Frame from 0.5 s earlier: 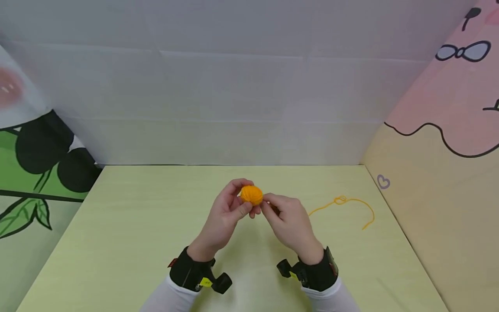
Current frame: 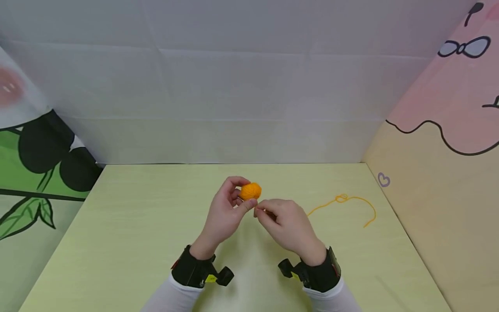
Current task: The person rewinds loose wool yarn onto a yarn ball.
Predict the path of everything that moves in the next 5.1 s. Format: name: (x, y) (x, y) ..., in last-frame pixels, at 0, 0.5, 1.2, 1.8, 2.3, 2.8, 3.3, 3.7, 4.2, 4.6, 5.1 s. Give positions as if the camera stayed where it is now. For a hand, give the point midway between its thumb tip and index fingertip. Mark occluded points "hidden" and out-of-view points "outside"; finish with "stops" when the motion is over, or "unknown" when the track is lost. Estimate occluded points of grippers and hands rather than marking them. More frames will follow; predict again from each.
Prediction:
orange yarn ball: hidden (261, 209) (255, 202) (248, 187) (268, 209) (260, 201) (252, 189) (269, 212) (250, 190) (255, 195) (260, 199)
loose orange yarn strand: hidden (341, 198) (339, 198) (333, 204) (333, 207) (334, 206) (334, 206) (335, 205) (332, 206) (330, 208) (329, 210)

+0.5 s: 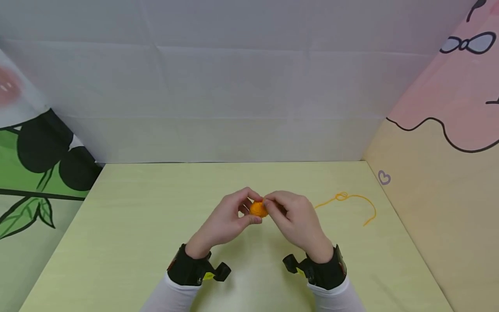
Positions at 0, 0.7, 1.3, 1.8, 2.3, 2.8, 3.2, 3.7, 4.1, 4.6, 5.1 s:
orange yarn ball: (260, 209) (254, 201) (247, 187) (267, 209) (259, 200) (251, 188) (267, 211) (248, 189) (254, 194) (258, 198) (245, 185)
loose orange yarn strand: (341, 197) (339, 197) (333, 203) (332, 206) (333, 206) (334, 205) (334, 204) (332, 205) (329, 208) stops
left hand: (256, 211) (247, 202) (242, 187) (261, 205) (254, 199) (248, 189) (263, 206) (246, 190) (251, 191) (254, 195) (243, 182)
right hand: (256, 204) (252, 200) (245, 214) (260, 198) (258, 196) (254, 209) (263, 197) (250, 206) (252, 206) (257, 195) (251, 218)

